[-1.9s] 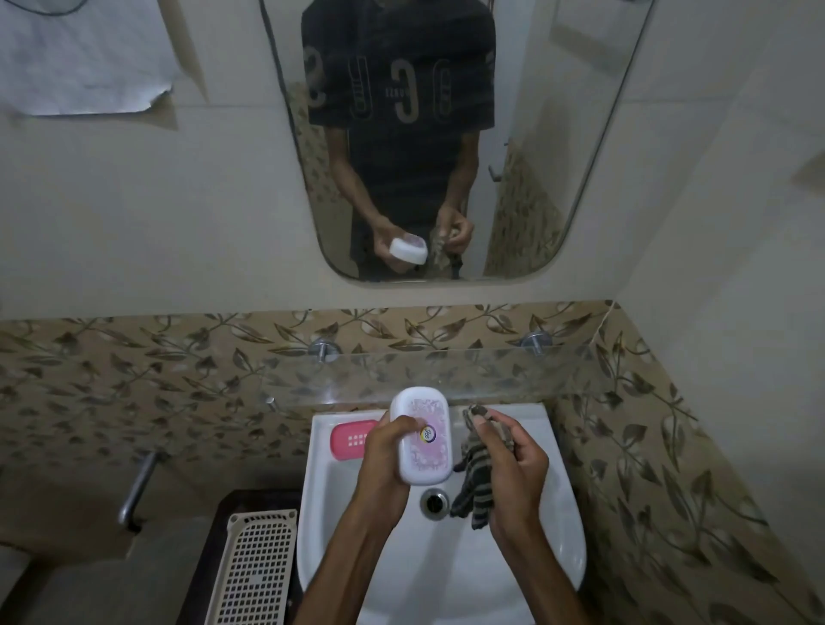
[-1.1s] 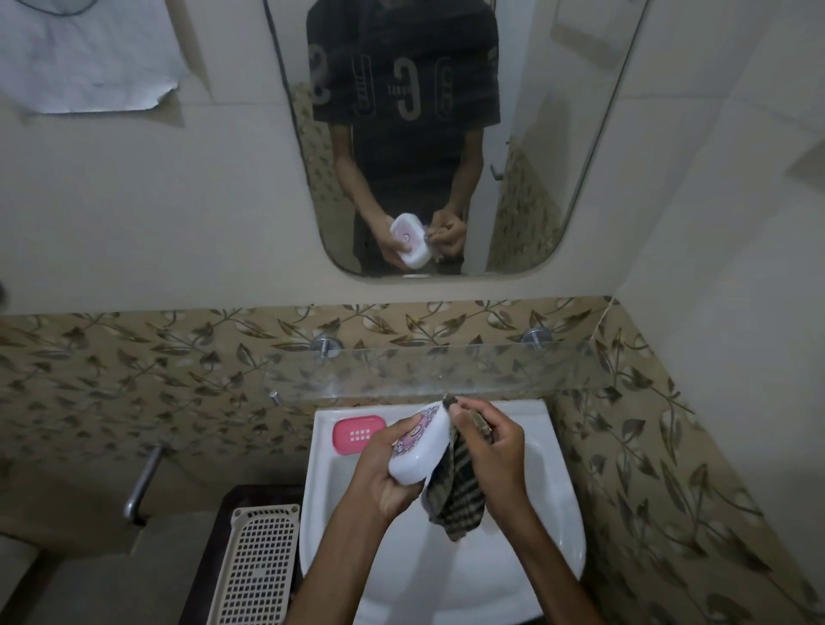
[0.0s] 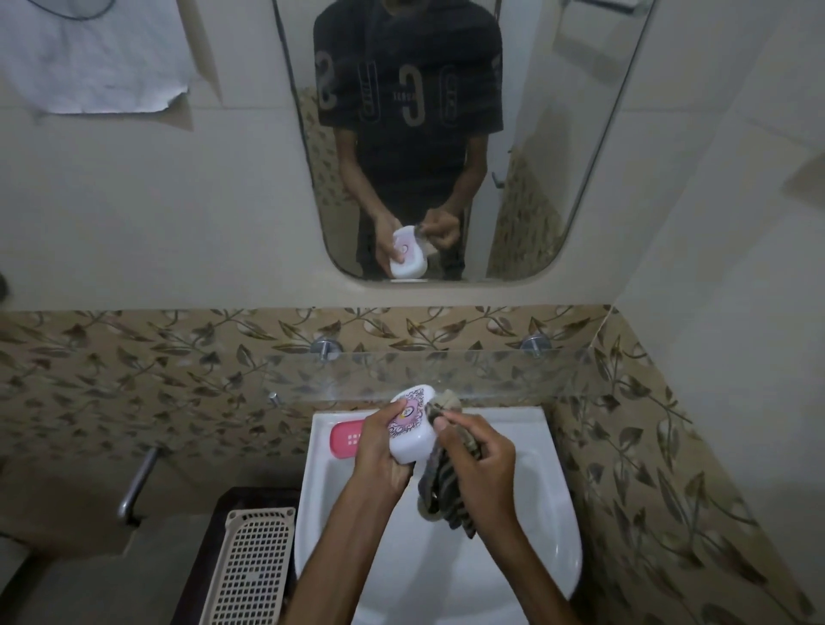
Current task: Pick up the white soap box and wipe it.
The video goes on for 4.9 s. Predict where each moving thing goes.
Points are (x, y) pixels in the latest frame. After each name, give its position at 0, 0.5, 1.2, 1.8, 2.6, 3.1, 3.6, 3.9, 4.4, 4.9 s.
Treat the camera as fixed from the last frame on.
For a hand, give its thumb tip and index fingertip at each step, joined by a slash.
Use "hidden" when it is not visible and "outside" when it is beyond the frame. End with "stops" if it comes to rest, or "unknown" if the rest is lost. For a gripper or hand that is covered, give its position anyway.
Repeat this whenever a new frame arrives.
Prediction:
white soap box with pink floral label: (412, 424) (408, 406) (413, 419) (410, 415) (431, 426) (431, 412) (438, 412) (439, 410) (440, 401) (437, 401)
dark checked rag: (449, 477) (442, 487) (447, 489) (450, 482) (491, 460) (456, 478) (464, 484) (471, 482) (461, 483) (459, 487)
left hand: (411, 405)/(429, 404) (421, 407)/(421, 399) (425, 406)/(439, 413) (424, 402)/(441, 407) (434, 427)/(446, 409) (435, 409)/(452, 396) (442, 410)/(459, 400) (440, 404)/(457, 395) (443, 394)/(454, 386) (439, 395)/(458, 391)
right hand: (438, 422)/(437, 414) (449, 423)/(448, 407) (459, 422)/(454, 413) (442, 418)/(435, 407) (471, 390)/(457, 385) (460, 405)/(460, 395) (473, 404)/(477, 404) (465, 405)/(470, 408) (460, 408)/(465, 411) (458, 408)/(459, 417)

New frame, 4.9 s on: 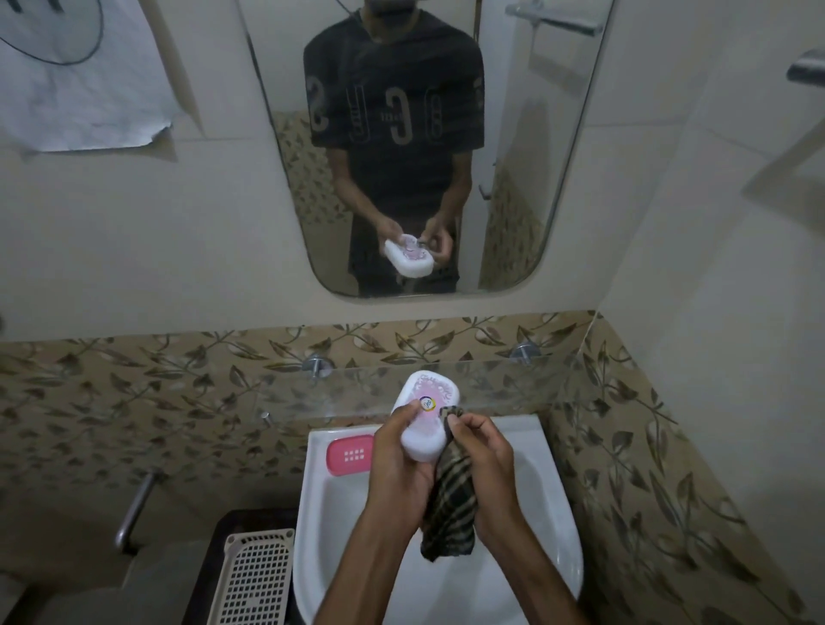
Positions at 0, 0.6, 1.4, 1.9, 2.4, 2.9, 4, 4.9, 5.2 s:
white soap box with pink floral label: (425, 414) (411, 437) (404, 415) (404, 414) (401, 413) (419, 422) (419, 423) (418, 415) (413, 416)
dark checked rag: (450, 499) (459, 511) (436, 511) (446, 487) (444, 483) (476, 480) (449, 490) (443, 511) (449, 509)
left hand: (426, 407)/(446, 403) (414, 412)/(422, 408) (411, 398)/(413, 396) (413, 399)/(415, 401) (410, 397)/(416, 403) (384, 395)/(435, 406) (417, 419)/(435, 406) stops
right hand: (447, 420)/(448, 428) (448, 431)/(451, 451) (432, 432)/(441, 431) (429, 433)/(437, 435) (425, 433)/(432, 437) (466, 405)/(463, 411) (452, 406)/(454, 412) (447, 414)/(447, 423) (444, 423)/(436, 432)

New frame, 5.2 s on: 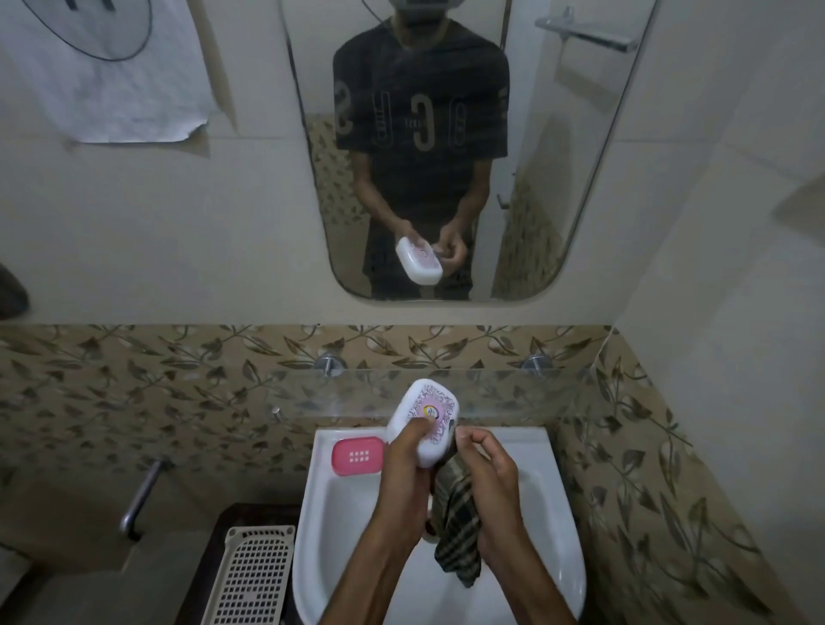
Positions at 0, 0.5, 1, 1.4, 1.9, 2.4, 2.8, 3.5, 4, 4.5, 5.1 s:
white soap box with pink floral label: (424, 420) (430, 432) (407, 435) (407, 431) (412, 430) (407, 428) (411, 428) (422, 439) (435, 461) (420, 433) (421, 417)
dark checked rag: (456, 515) (464, 503) (451, 525) (448, 500) (448, 501) (441, 505) (443, 505) (452, 529) (499, 488) (451, 501) (452, 507)
left hand: (434, 422)/(449, 414) (411, 425)/(437, 417) (396, 401)/(395, 407) (402, 400)/(410, 401) (403, 404)/(406, 404) (398, 400)/(400, 398) (407, 398)/(413, 408) (409, 409)/(420, 413) (438, 447)/(453, 437) (416, 420)/(431, 415) (416, 403)/(427, 400)
right hand: (455, 429)/(446, 438) (454, 421)/(445, 423) (440, 441)/(445, 454) (449, 430)/(452, 437) (436, 441)/(440, 448) (442, 437)/(448, 447) (434, 444)/(439, 454) (467, 446)/(465, 453) (481, 416)/(481, 422) (439, 440)/(445, 446) (452, 426)/(454, 432)

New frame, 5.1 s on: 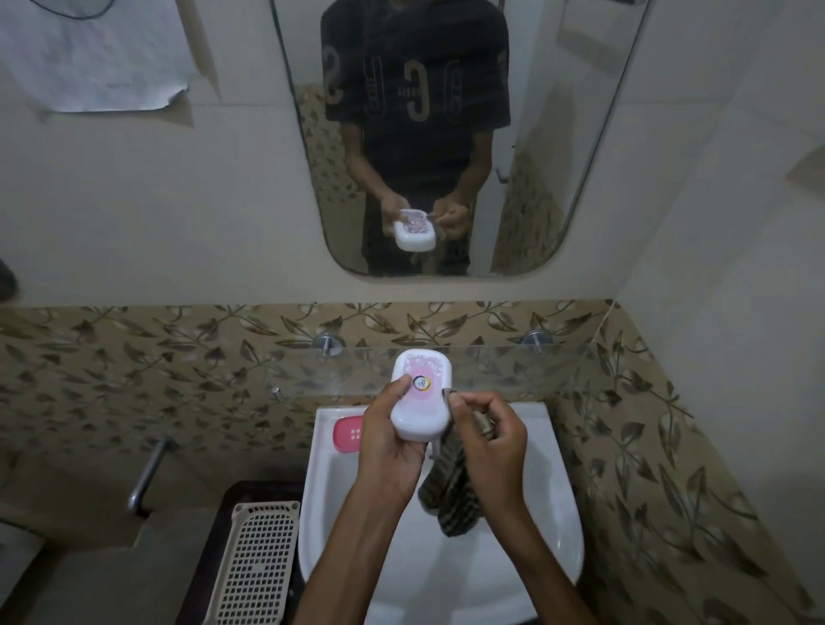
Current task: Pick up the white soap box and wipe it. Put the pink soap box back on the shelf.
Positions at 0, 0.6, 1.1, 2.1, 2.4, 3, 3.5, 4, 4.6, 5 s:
white soap box with pink floral label: (420, 394) (416, 373) (428, 390) (412, 387) (433, 384) (422, 397) (422, 420) (397, 439) (393, 489) (386, 492)
dark checked rag: (452, 482) (443, 471) (438, 460) (424, 509) (432, 464) (445, 462) (439, 477) (436, 514) (509, 473) (500, 421)
left hand: (415, 381)/(426, 377) (418, 367)/(432, 363) (403, 372)/(435, 379) (393, 372)/(430, 382) (416, 369)/(438, 378) (422, 379)/(434, 382) (404, 401)/(417, 402) (386, 402)/(416, 409) (372, 447)/(399, 462) (365, 453)/(397, 464)
right hand: (451, 403)/(454, 408) (445, 403)/(449, 403) (418, 406)/(426, 407) (401, 428)/(408, 432) (427, 398)/(430, 400) (432, 382)/(420, 389) (426, 405)/(419, 412) (411, 461)/(402, 466) (510, 452)/(509, 445) (526, 408)/(518, 404)

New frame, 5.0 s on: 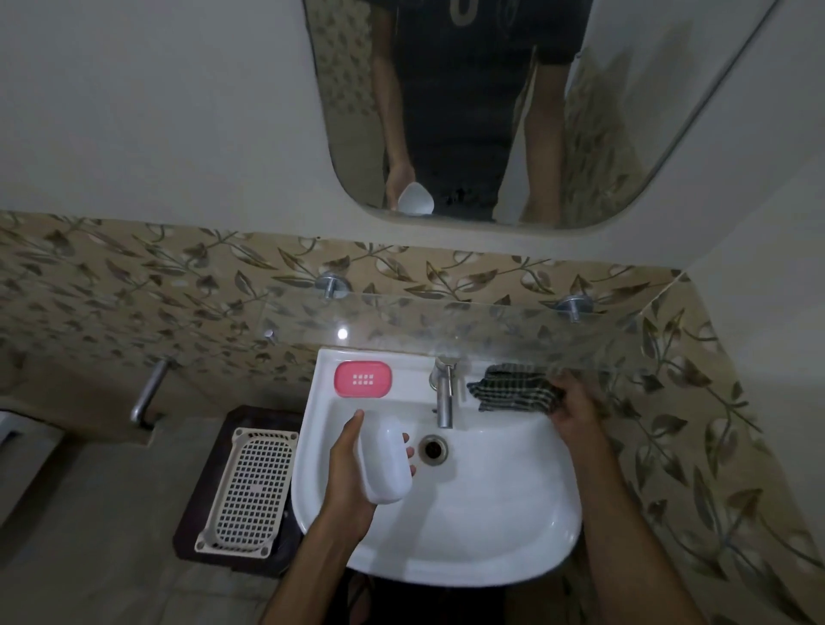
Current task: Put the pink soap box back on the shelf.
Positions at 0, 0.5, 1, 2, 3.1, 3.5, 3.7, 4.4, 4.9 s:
white soap box with pink floral label: (384, 457) (375, 462) (340, 447) (320, 434) hidden hidden hidden hidden hidden
pink perforated soap box: (362, 379) (362, 379) (362, 379) (339, 412) (388, 416) (426, 381) (450, 374) (456, 310) (456, 317)
dark checked rag: (516, 389) (497, 390) (508, 392) stops
left hand: (364, 414)/(398, 428) (359, 419)/(389, 436) (320, 421)/(352, 423) (316, 408)/(341, 405) (371, 396)/(383, 381) (398, 382)/(404, 356) (431, 401)/(426, 350) (446, 338)/(430, 289) (444, 348)/(416, 292)
right hand: (548, 380)/(539, 374) (504, 400)/(515, 378) (375, 412)/(376, 386) (318, 417)/(347, 397) (374, 454)/(404, 379) (418, 416)/(461, 356) (449, 411)/(485, 355) (462, 336)/(482, 291) (473, 342)/(511, 303)

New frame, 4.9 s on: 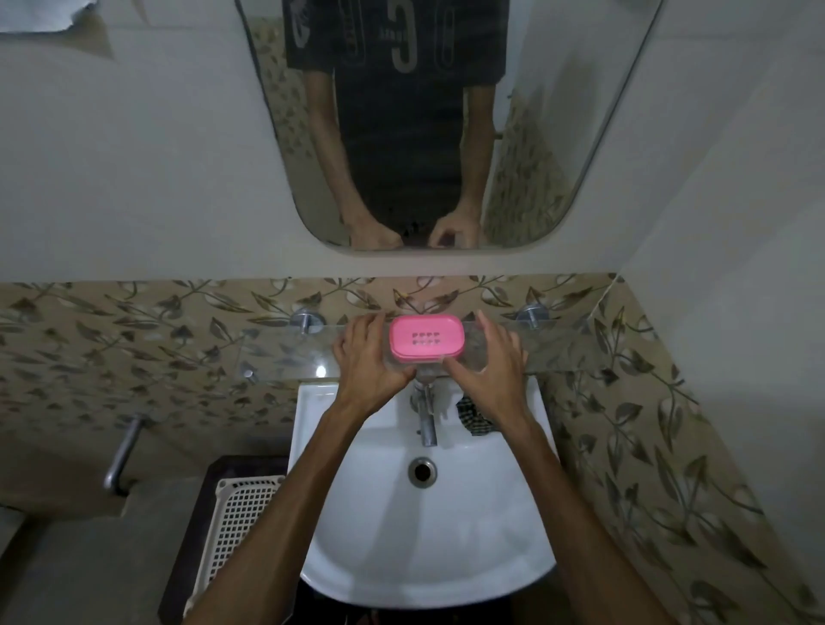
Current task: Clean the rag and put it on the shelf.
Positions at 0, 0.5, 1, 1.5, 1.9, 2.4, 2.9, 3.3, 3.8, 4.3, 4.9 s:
dark checked rag: (476, 414) (476, 414) (487, 403) (473, 452) (473, 471) (454, 470) (419, 486) (374, 494) (359, 479) (376, 480) (253, 512)
left hand: (419, 367)/(387, 319) (395, 451)/(401, 432) (406, 478)/(414, 466) (441, 445)/(435, 422) (445, 462)/(448, 463) (415, 440)/(406, 454) (384, 506)/(376, 470) (335, 515)/(322, 483) (349, 506)/(344, 494) (358, 471)/(363, 471) (250, 551)/(239, 537)
right hand: (445, 359)/(476, 319) (498, 415)/(517, 411) (497, 407)/(499, 407) (481, 454)/(473, 438) (499, 447)/(483, 434) (490, 448)/(483, 454) (442, 473)/(439, 456) (396, 450)/(391, 428) (389, 446)/(377, 420) (435, 465)/(435, 456) (271, 479)/(270, 472)

